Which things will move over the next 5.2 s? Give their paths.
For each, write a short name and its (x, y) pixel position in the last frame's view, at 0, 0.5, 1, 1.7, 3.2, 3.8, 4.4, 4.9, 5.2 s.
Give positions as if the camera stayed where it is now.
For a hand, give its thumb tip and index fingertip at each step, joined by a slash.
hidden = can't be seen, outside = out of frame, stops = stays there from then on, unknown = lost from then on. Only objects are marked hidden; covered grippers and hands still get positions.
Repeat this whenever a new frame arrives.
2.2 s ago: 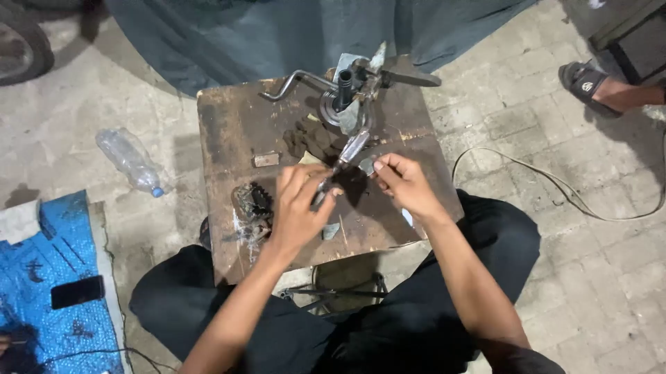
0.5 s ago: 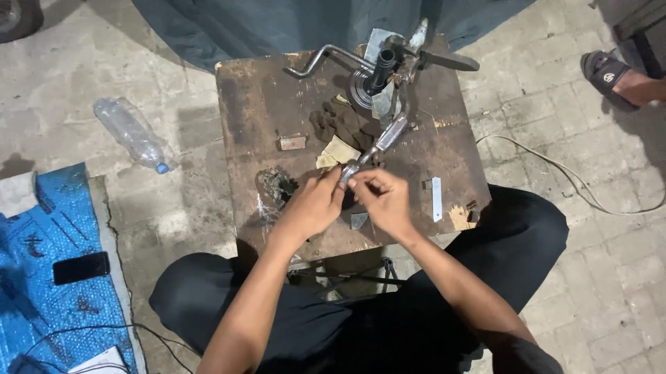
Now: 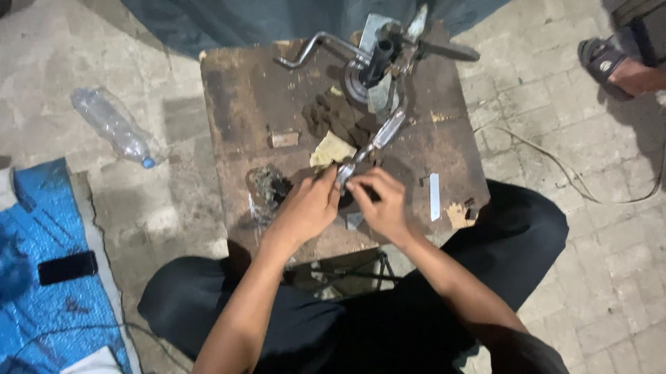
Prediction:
small gray piece of sandpaper: (347, 184) (347, 180) (343, 187) (348, 185) (349, 187) (354, 181) (345, 194) (344, 195) (333, 196)
left hand: (340, 190)/(339, 175) (340, 192)/(338, 178) (336, 207)/(335, 175) (338, 213)/(335, 181) (340, 207)/(336, 179) (338, 209)/(335, 177) (330, 219)/(333, 185) (305, 214)/(299, 185) (293, 232)/(290, 198)
right hand: (348, 182)/(349, 182) (347, 179)/(347, 179) (343, 186)/(343, 186) (347, 183)/(349, 186) (353, 189)/(351, 184) (359, 186)/(357, 177) (350, 194)/(347, 185) (347, 201)/(345, 196) (339, 203)/(336, 197)

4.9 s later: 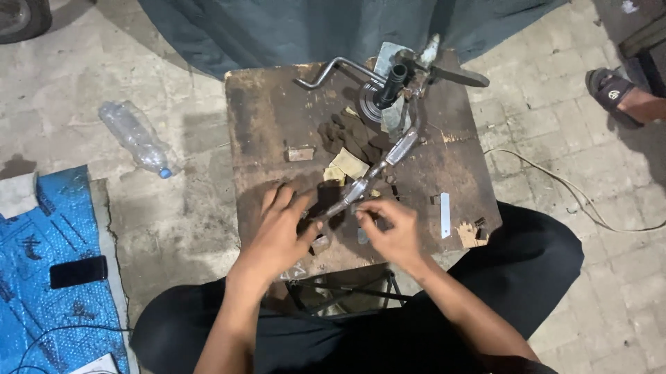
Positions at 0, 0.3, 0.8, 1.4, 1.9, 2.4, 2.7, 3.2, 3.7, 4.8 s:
small gray piece of sandpaper: (355, 209) (345, 209) (352, 211) (323, 220) (315, 222) (307, 216) (307, 219) (308, 222) hidden hidden
left hand: (318, 224)/(313, 196) (305, 242)/(303, 209) (306, 239)/(305, 212) (304, 235)/(305, 223) (304, 234)/(308, 223) (302, 233)/(303, 225) (298, 235)/(302, 224) (299, 234)/(301, 226) (298, 233)/(301, 224) (305, 235)/(300, 225)
right hand: (358, 214)/(356, 209) (350, 216)/(347, 209) (354, 212)/(353, 210) (327, 221)/(324, 218) (319, 225)/(316, 221) (307, 218)/(306, 214) (308, 220)/(307, 217) (310, 224)/(307, 219) (307, 232)/(301, 227) (310, 222)/(305, 217)

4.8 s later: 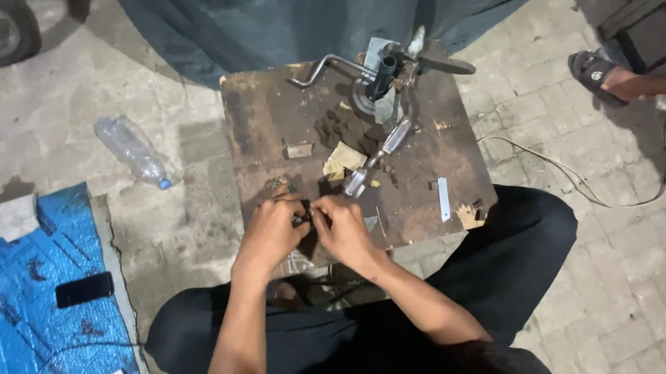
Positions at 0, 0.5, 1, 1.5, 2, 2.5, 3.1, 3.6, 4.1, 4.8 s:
left hand: (311, 226)/(305, 217) (308, 227)/(303, 218) (311, 226)/(306, 218) (306, 226)/(306, 218) (295, 221)/(303, 214) (301, 231)/(290, 192) (302, 221)/(307, 203) (304, 223)/(306, 211) (303, 224)/(305, 214) (301, 225)/(302, 207)

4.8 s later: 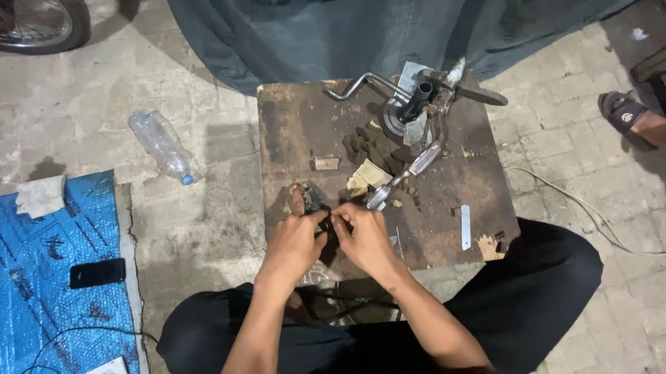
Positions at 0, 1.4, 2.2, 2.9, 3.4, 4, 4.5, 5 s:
left hand: (323, 238)/(325, 220) (318, 240)/(319, 208) (317, 238)/(317, 214) (320, 238)/(321, 216) (321, 238)/(320, 217) (322, 240)/(321, 219) (320, 242)/(320, 221) (319, 238)/(320, 214)

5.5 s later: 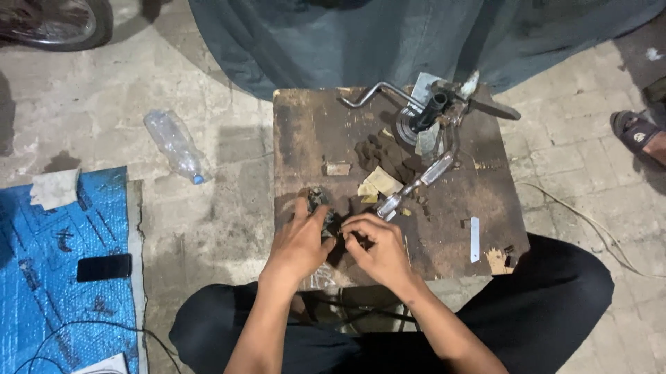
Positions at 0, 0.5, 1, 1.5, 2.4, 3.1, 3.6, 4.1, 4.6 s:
left hand: (330, 240)/(327, 212) (330, 237)/(328, 221) (333, 242)/(336, 223) (323, 237)/(319, 201) (322, 238)/(320, 213) stops

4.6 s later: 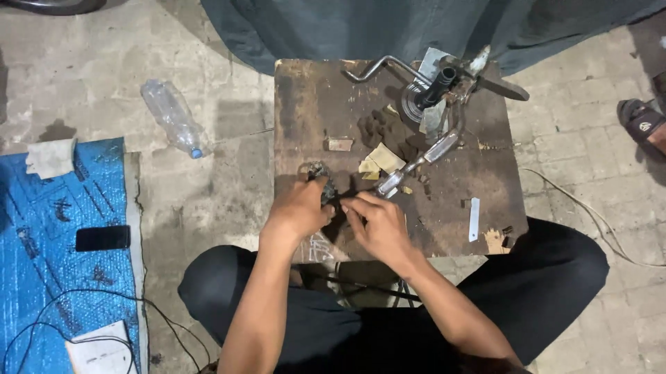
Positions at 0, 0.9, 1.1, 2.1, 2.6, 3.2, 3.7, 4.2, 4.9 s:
left hand: (330, 211)/(324, 186) (317, 206)/(323, 188) stops

